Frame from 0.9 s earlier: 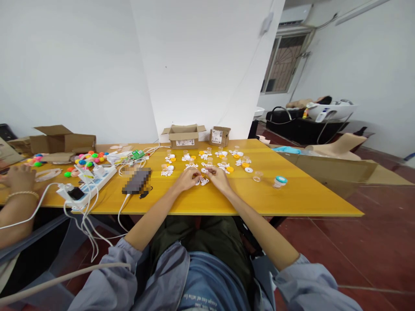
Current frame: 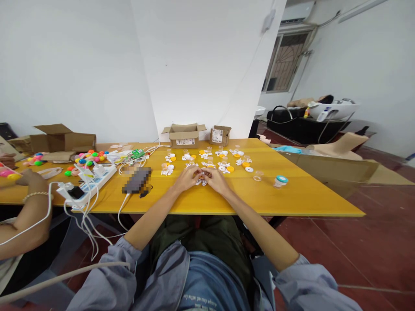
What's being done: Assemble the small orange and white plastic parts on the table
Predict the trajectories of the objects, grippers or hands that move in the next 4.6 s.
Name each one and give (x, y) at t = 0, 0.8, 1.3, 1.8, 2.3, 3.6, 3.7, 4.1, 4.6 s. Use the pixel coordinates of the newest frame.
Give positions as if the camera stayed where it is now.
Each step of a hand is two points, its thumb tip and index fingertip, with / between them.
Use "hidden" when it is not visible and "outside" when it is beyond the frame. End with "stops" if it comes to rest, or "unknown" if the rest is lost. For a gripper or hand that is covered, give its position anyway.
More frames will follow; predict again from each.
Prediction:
left hand: (200, 174)/(202, 176) (200, 175)/(200, 176) (198, 176)/(200, 177) (200, 173)/(200, 176) (200, 176)/(199, 179) (191, 164)/(190, 170) (191, 165)/(190, 171) (195, 169)/(193, 173) (195, 169)/(193, 175)
right hand: (203, 176)/(197, 176) (203, 177)/(197, 178) (203, 178)/(198, 179) (205, 175)/(200, 174) (208, 178)/(204, 179) (191, 180)/(189, 176) (191, 180)/(189, 176) (207, 181)/(207, 181) (232, 177)/(232, 179)

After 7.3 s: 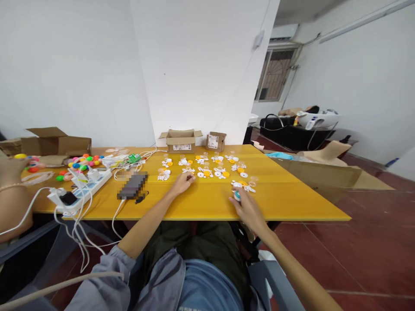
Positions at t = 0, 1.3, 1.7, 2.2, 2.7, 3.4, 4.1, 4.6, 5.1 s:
teal and white plastic cap assembly: (237, 196) (194, 180) stops
left hand: (195, 178)/(193, 183) (197, 171)/(192, 180) stops
right hand: (231, 197)/(229, 191) (189, 182)/(195, 180) (190, 179)/(194, 180) (191, 180)/(195, 178) (190, 180)/(194, 177) (192, 176)/(193, 178) (192, 177)/(192, 179) (190, 181)/(192, 178) (190, 183)/(192, 178)

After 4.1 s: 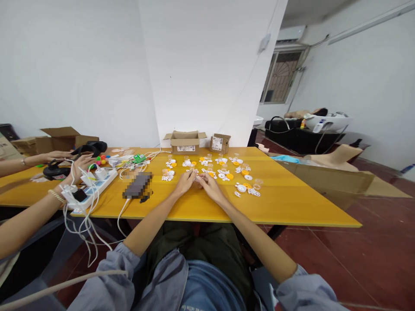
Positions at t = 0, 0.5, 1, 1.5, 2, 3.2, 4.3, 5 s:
left hand: (198, 170)/(194, 180) (199, 171)/(194, 180) (199, 171)/(194, 181) (199, 171)/(195, 181) (199, 171)/(194, 181) (200, 174)/(195, 182) (188, 165)/(185, 176) (190, 165)/(185, 176)
right hand: (196, 178)/(196, 180) (194, 182)/(196, 179) (193, 184)/(195, 179) (194, 182)/(195, 179) (195, 180)/(195, 179) (192, 186)/(195, 183) (199, 191)/(200, 185) (207, 192)/(217, 184)

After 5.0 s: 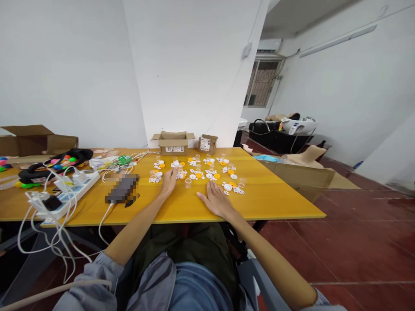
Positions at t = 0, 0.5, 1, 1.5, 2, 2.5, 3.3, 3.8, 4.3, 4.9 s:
bunch of small white and orange plastic parts: (232, 187) (232, 187) (232, 187) (239, 189) (241, 189) hidden hidden hidden (255, 188) (255, 188)
right hand: (196, 193)/(205, 184) (200, 192)/(211, 183) (204, 191)/(215, 183) (208, 191)/(218, 183) (221, 183)/(222, 185) (231, 183)/(230, 183) (236, 181)/(234, 183) (240, 177)/(241, 181) (186, 184)/(186, 177) (182, 178)/(179, 179)

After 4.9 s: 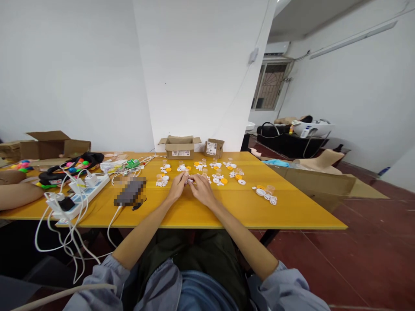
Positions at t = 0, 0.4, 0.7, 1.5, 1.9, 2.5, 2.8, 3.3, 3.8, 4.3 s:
left hand: (190, 172)/(188, 182) (191, 173)/(189, 182) (189, 172)/(188, 181) (187, 185)/(187, 185) (186, 191)/(190, 190) (185, 190)/(191, 190) (185, 188)/(191, 188) (185, 191)/(191, 191) (187, 190)/(191, 191) (188, 190)/(192, 191)
right hand: (189, 182)/(186, 183) (189, 180)/(185, 183) (190, 179)/(185, 180) (195, 179)/(192, 181) (194, 181)/(191, 183) (192, 184)/(190, 187) (191, 188)/(189, 189) (188, 195)/(187, 195) (191, 189)/(190, 192) (193, 188)/(190, 189)

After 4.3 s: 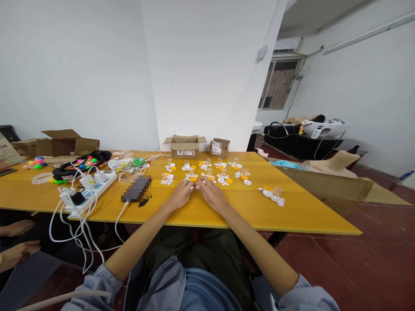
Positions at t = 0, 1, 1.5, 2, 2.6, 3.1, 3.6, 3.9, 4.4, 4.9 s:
left hand: (193, 189)/(196, 190) (191, 186)/(194, 184) (192, 186)/(195, 187) (190, 185)/(193, 187) (190, 186)/(191, 187) (189, 186)/(192, 188) (186, 187)/(192, 189) (186, 186)/(192, 188) (187, 185)/(192, 184) (186, 185)/(189, 183)

